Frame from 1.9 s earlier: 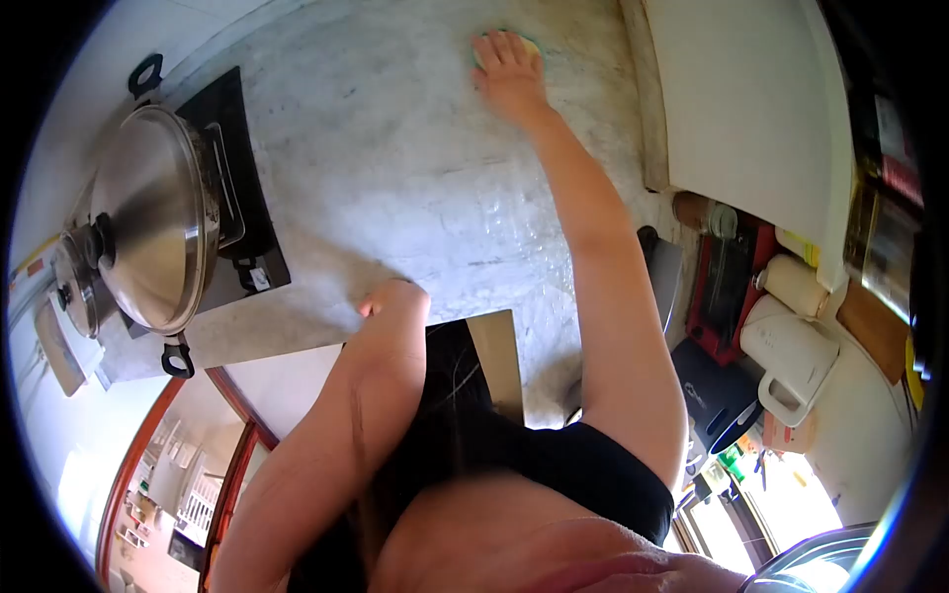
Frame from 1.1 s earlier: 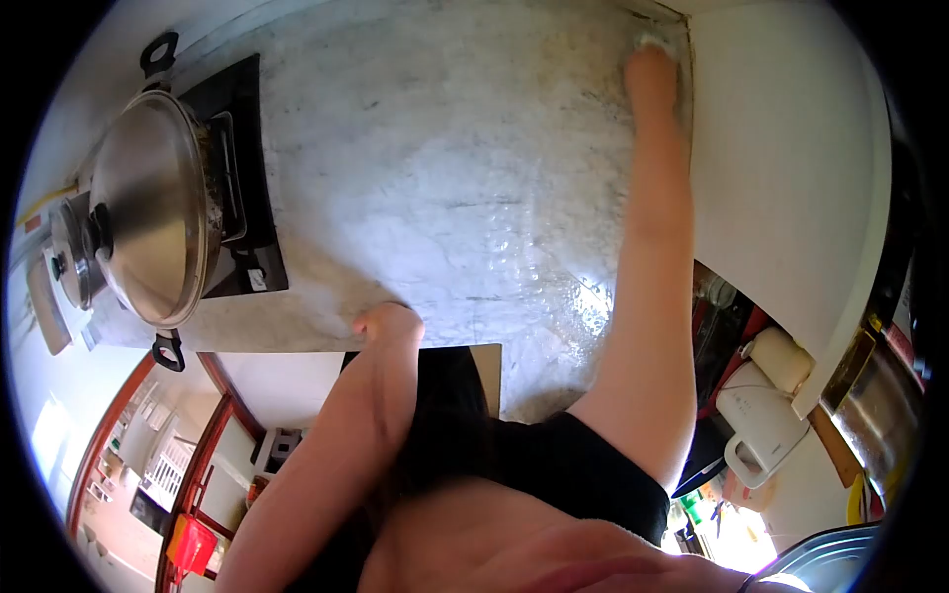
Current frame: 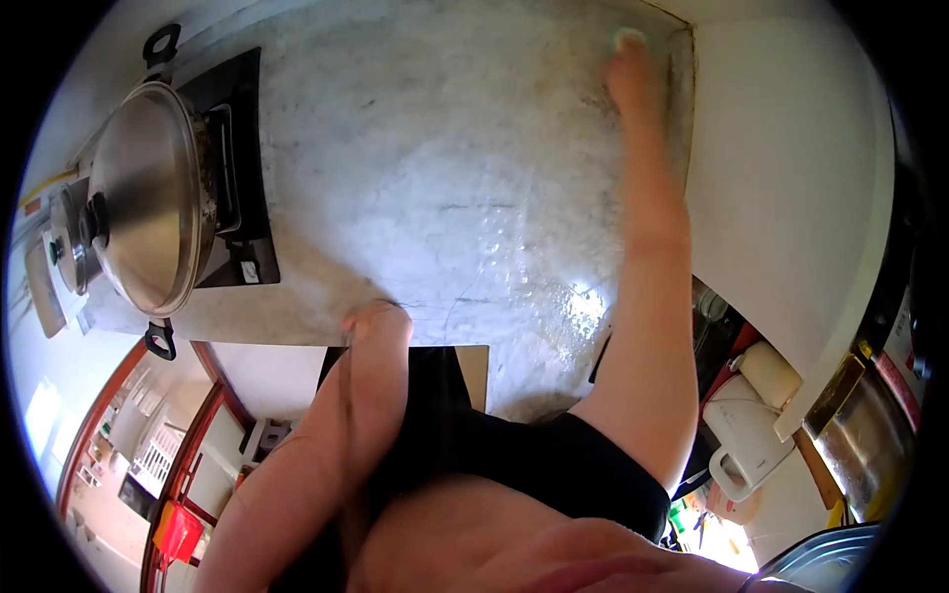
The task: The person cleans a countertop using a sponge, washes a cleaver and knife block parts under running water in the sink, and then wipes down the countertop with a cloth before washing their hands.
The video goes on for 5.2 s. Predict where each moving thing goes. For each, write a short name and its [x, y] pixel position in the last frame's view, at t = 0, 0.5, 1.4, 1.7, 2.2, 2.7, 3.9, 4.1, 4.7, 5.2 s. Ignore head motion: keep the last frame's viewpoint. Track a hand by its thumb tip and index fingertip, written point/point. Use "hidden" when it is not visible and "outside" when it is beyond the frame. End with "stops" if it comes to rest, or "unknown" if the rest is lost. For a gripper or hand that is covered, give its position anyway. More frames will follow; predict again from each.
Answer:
round sponge with teal rim: [629, 44] [597, 39] [671, 25] [682, 25] [673, 139] [632, 184] [497, 249] [591, 155] [546, 121] [548, 262]
left hand: [388, 343]/[385, 331] [392, 341]/[388, 334] [392, 332]/[387, 325] [392, 339]/[385, 323] [388, 343]/[383, 331] [391, 342]/[385, 329] [397, 322]/[381, 327] [396, 333]/[381, 336] stops
right hand: [618, 55]/[631, 44] [601, 40]/[610, 32] [659, 28]/[680, 22] [679, 38]/[681, 21] [666, 156]/[671, 129] [621, 199]/[643, 179] [485, 278]/[479, 252] [571, 164]/[585, 134] [519, 144]/[516, 111] [522, 278]/[542, 253]

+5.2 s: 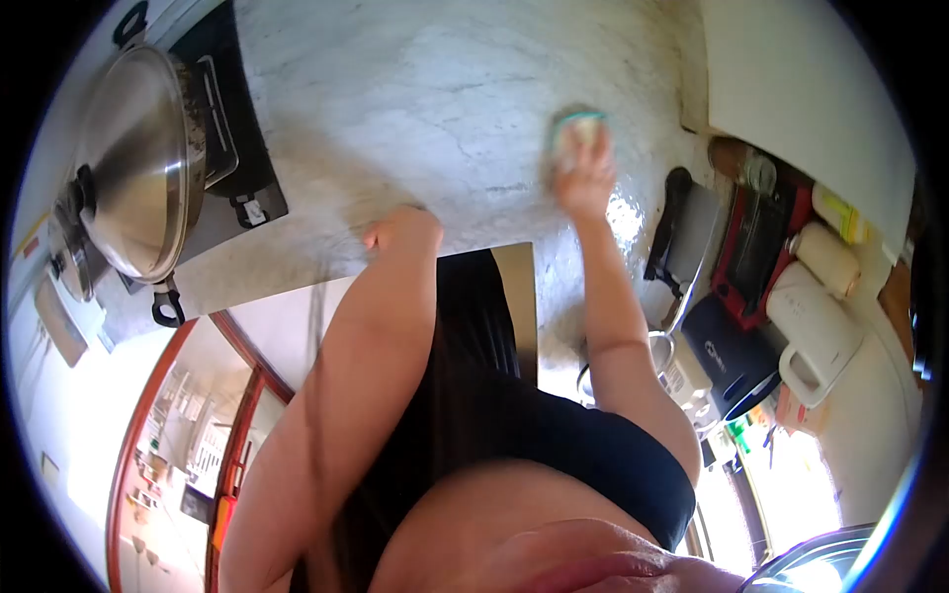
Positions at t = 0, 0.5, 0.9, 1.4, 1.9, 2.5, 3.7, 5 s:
round sponge with teal rim: [580, 135] [611, 273] [614, 264] [601, 275] [601, 275] [603, 270] [641, 437] [641, 440]
steel cleaver: [695, 242] [695, 242] [695, 242] [693, 239] [732, 301] [706, 246] [658, 466] [640, 442]
left hand: [419, 245]/[411, 242] [397, 237]/[399, 245] [367, 238]/[382, 252] [400, 253]/[404, 261] [642, 389]/[643, 367] [654, 318]/[645, 315] [620, 475]/[623, 466] [616, 450]/[620, 446]
right hand: [555, 156]/[572, 124] [586, 265]/[615, 258] [593, 266]/[618, 253] [668, 312]/[670, 312] [667, 367]/[672, 361] [605, 313]/[633, 301] [640, 463]/[658, 465] [639, 459]/[647, 460]

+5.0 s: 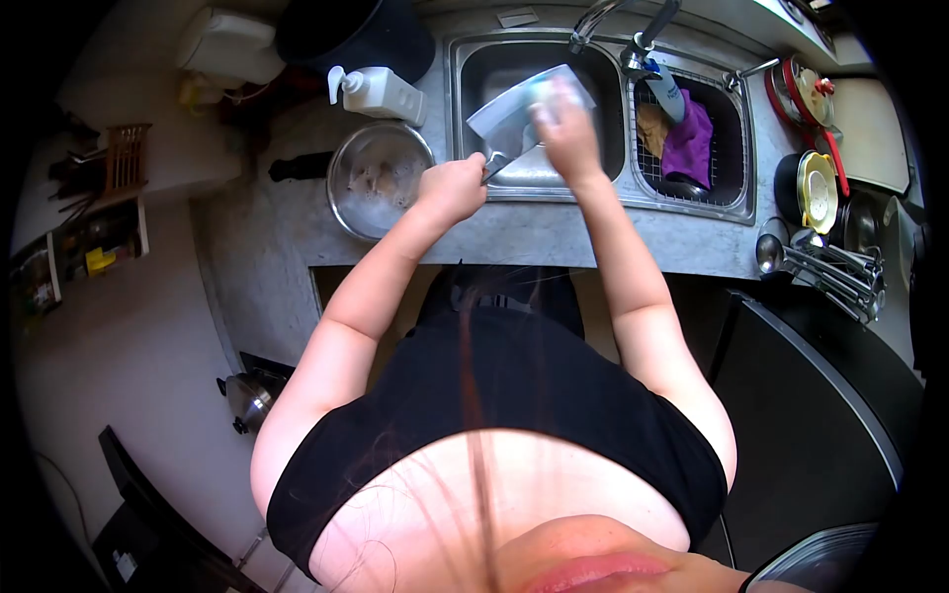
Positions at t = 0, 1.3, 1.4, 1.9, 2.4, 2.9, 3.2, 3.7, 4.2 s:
round sponge with teal rim: [552, 101] [602, 99] [602, 105] [595, 153] [684, 177] [677, 178] [598, 179] [394, 172] [537, 119]
steel cleaver: [519, 116] [551, 113] [554, 113] [611, 118] [694, 167] stops
black plastic knife block part: [301, 168] [301, 168] [301, 168] [301, 168] [301, 168] [301, 168] [292, 168] [319, 174] [452, 132]
left hand: [481, 179]/[476, 173] [512, 181]/[502, 170] [516, 183]/[506, 172] [576, 183]/[567, 166] [483, 172]/[478, 153] [312, 168]/[297, 175] [301, 156]/[302, 156] [296, 265]/[295, 256] [423, 200]/[458, 163]
right hand: [534, 114]/[552, 91] [606, 88]/[600, 87] [610, 95]/[604, 93] [603, 141]/[604, 141] [690, 170]/[692, 177] [669, 161]/[675, 166] [573, 165]/[584, 159] [339, 161]/[341, 141] [487, 112]/[539, 106]

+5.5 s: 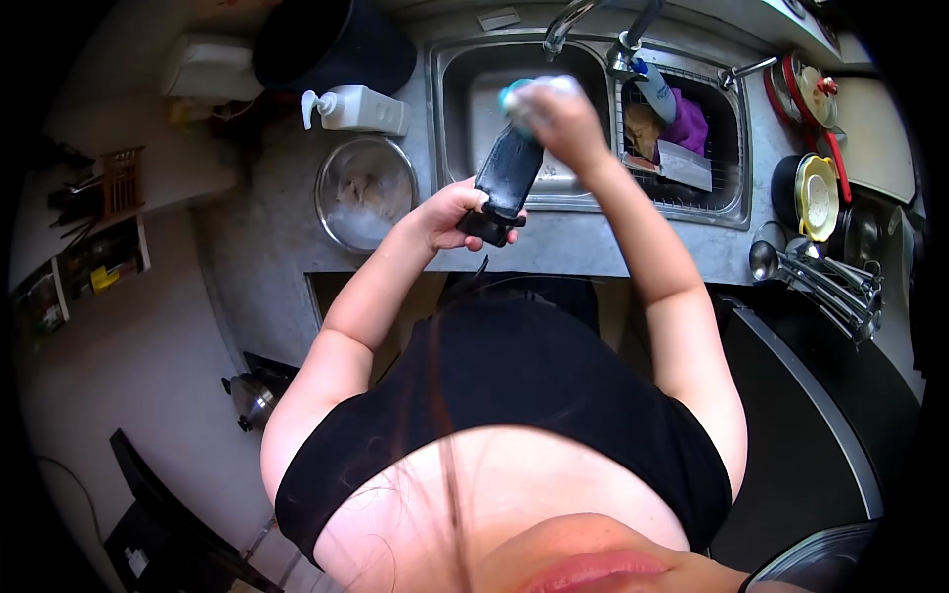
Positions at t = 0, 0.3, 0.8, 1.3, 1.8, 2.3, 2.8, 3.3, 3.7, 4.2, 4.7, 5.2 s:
round sponge with teal rim: [529, 101] [565, 73] [550, 93] [554, 73] [542, 82] [569, 90] [533, 109] [526, 112] [507, 155] [591, 89] [566, 76] [581, 89]
black plastic knife block part: [509, 170] [518, 165] [512, 166] [517, 155] [512, 148] [530, 163] [515, 169] [510, 154] [505, 114] [514, 144] [522, 151] [498, 142]
left hand: [494, 202]/[522, 186] [478, 236]/[516, 215] [475, 232]/[507, 212] [493, 223]/[515, 210] [498, 209]/[522, 196] [499, 224]/[520, 214] [506, 203]/[526, 200] [494, 189]/[523, 177] [494, 179]/[519, 168] [495, 213]/[516, 199] [498, 207]/[503, 156] [470, 176]/[446, 140]
right hand: [525, 117]/[518, 96] [562, 68]/[561, 54] [549, 71]/[542, 69] [540, 70]/[546, 56] [535, 86]/[557, 67] [568, 63]/[554, 65] [518, 128]/[514, 97] [512, 137]/[502, 115] [511, 169]/[492, 151] [568, 100]/[567, 74] [543, 77]/[553, 64] [554, 91]/[568, 74]

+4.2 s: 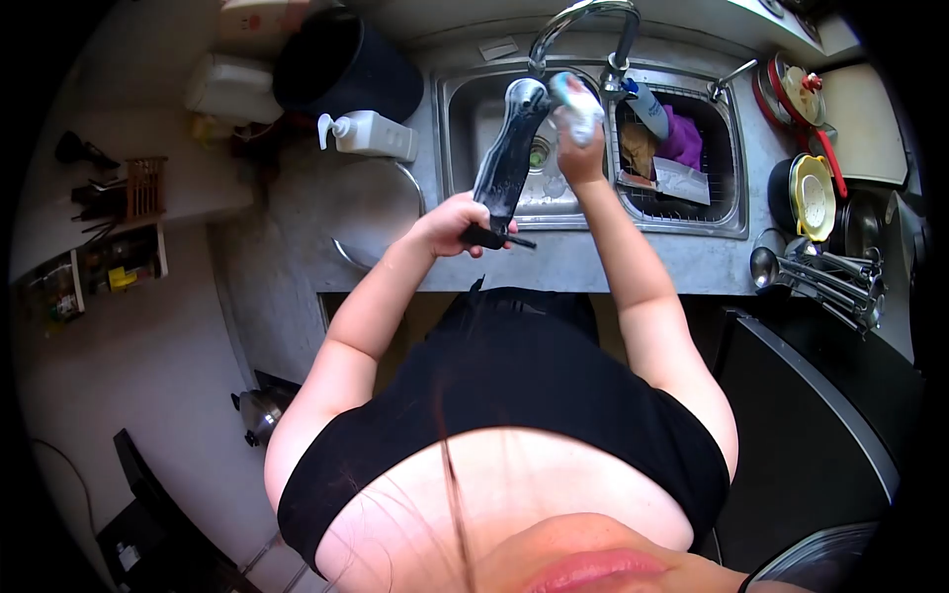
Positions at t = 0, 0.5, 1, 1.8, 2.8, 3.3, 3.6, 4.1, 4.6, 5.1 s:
round sponge with teal rim: [574, 104] [556, 96] [566, 105] [561, 98] [517, 159] [600, 136] [627, 103] [567, 107] [555, 91] [530, 89]
black plastic knife block part: [507, 159] [517, 167] [495, 160] [496, 147] [450, 96] [485, 126] [521, 105] [541, 95] [537, 142] [516, 143]
left hand: [491, 223]/[512, 211] [496, 220]/[500, 174] [469, 191]/[448, 159] [475, 189]/[463, 158] [477, 121]/[505, 117] [488, 142]/[509, 137] [525, 123]/[534, 118] [551, 121]/[548, 95] [537, 174]/[540, 142] [522, 168]/[522, 132]
right hand: [553, 116]/[551, 92] [534, 98]/[544, 86] [542, 109]/[554, 92] [546, 98]/[555, 85] [491, 177]/[494, 152] [590, 126]/[595, 115] [618, 94]/[626, 86] [557, 100]/[565, 93] [540, 84]/[551, 86] [505, 89]/[522, 86]

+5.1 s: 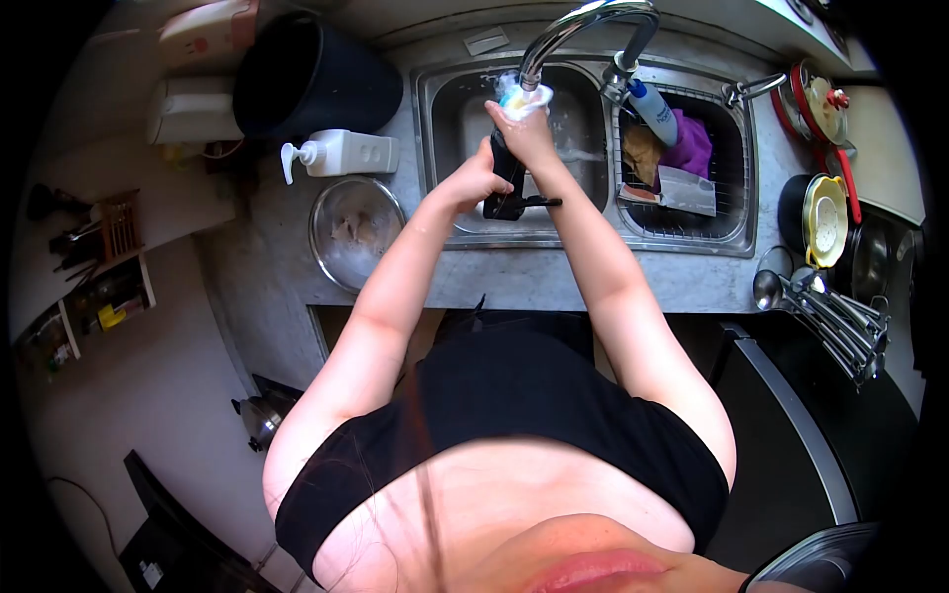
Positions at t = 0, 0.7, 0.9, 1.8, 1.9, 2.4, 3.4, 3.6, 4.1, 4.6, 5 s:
round sponge with teal rim: [522, 98] [547, 99] [545, 120] [538, 112] [515, 135] [529, 100] [592, 154] [562, 133] [520, 99] [555, 95] [555, 105]
black plastic knife block part: [506, 163] [516, 150] [513, 126] [507, 161] [501, 166] [507, 147] [487, 53] [447, 63] [413, 105] [507, 135] [520, 156]
left hand: [512, 194]/[512, 149] [516, 197]/[520, 150] [523, 165]/[522, 131] [501, 181]/[526, 141] [498, 181]/[523, 142] [505, 166]/[523, 130] [515, 68]/[497, 51] [478, 83]/[444, 54] [438, 124]/[411, 104] [506, 144]/[520, 128] [532, 174]/[538, 153]
right hand: [492, 99]/[513, 93] [552, 63]/[526, 69] [543, 89]/[527, 90] [535, 125]/[531, 111] [528, 142]/[519, 129] [529, 115]/[525, 102] [622, 140]/[593, 125] [593, 115]/[558, 103] [532, 60]/[510, 78] [566, 68]/[548, 71] [552, 82]/[538, 91]

